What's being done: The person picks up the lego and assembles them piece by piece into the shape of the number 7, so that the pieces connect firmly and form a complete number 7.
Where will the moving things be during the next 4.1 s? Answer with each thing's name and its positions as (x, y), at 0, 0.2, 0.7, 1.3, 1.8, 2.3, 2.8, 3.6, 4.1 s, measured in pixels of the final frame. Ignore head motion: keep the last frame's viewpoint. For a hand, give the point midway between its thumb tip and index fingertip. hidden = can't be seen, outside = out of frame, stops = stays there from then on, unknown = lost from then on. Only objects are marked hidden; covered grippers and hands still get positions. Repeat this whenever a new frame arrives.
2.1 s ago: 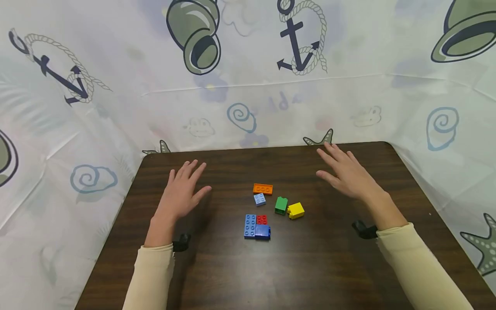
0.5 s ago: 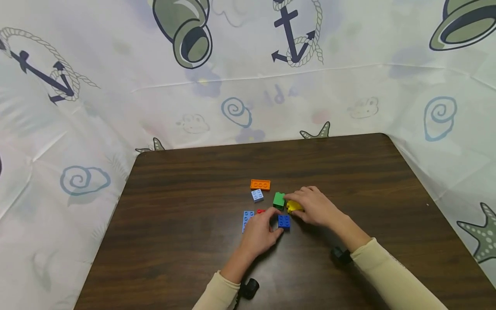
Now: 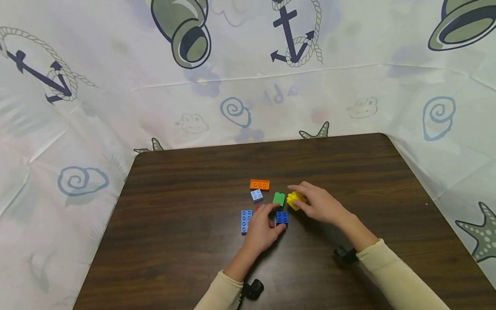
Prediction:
yellow square brick: (294, 201) (291, 200) (283, 207) (284, 210) stops
right hand: (284, 195) (283, 198) (277, 205) (278, 210) stops

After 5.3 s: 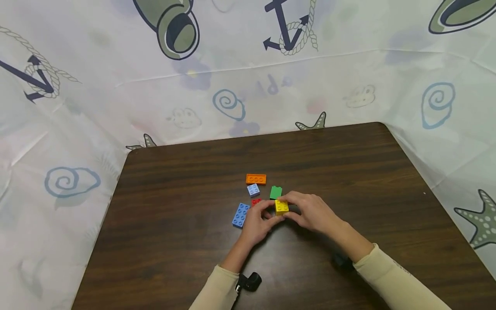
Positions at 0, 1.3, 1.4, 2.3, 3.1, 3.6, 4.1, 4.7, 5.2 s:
green square brick: (276, 192) (276, 192) (276, 192) (280, 191) (290, 182) (282, 196) (280, 199) stops
right hand: (275, 209) (275, 191) (276, 187) (273, 191) (284, 181) (275, 196) (273, 199) stops

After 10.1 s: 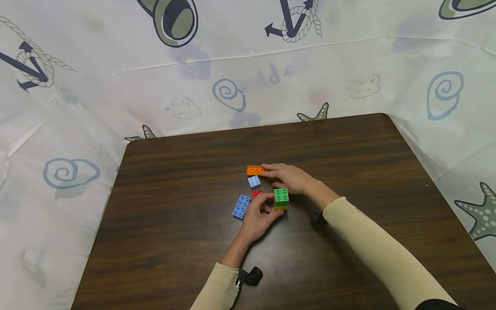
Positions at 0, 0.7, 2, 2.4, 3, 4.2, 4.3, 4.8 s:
orange rectangular brick: (257, 171) (277, 177) (290, 192) stops
left hand: (274, 204) (273, 204) (274, 192) (275, 194) (275, 195) (279, 189) stops
right hand: (260, 179) (270, 176) (276, 192) stops

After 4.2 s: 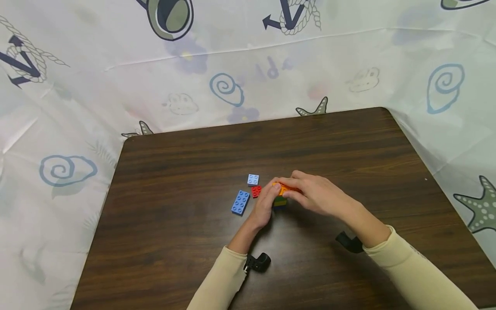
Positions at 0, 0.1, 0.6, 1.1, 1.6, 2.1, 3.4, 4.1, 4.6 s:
yellow square brick: (280, 204) (280, 204) (280, 205) (269, 209) (269, 209) hidden hidden hidden hidden
green square brick: (280, 200) (280, 199) (280, 200) (269, 204) (269, 205) hidden hidden hidden hidden
orange rectangular brick: (285, 189) (285, 189) (286, 189) (275, 192) (275, 193) (274, 196) (272, 195) (273, 197) (274, 199)
red square brick: (257, 192) (257, 192) (257, 192) (257, 192) hidden hidden (291, 191) (292, 193) (293, 197)
left hand: (278, 185) (278, 185) (278, 185) (265, 189) (265, 186) (275, 193) (279, 192) (279, 194) (280, 197)
right hand: (275, 189) (275, 189) (274, 189) (274, 187) (261, 192) (263, 190) (285, 193) (286, 192) (282, 182)

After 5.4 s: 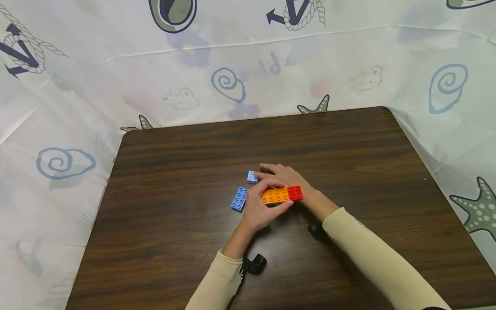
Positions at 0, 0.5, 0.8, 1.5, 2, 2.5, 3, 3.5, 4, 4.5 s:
pale blue square brick: (253, 177) (263, 177) (265, 177) (268, 177) hidden hidden hidden hidden hidden (277, 178)
blue rectangular brick: (239, 199) (239, 199) (239, 199) (239, 199) (239, 199) (239, 199) (239, 200) (242, 193) (268, 173) (296, 176)
right hand: (255, 184) (260, 185) (261, 183) (261, 183) (251, 183) (242, 192) (241, 192) (244, 188) (267, 172) (297, 176)

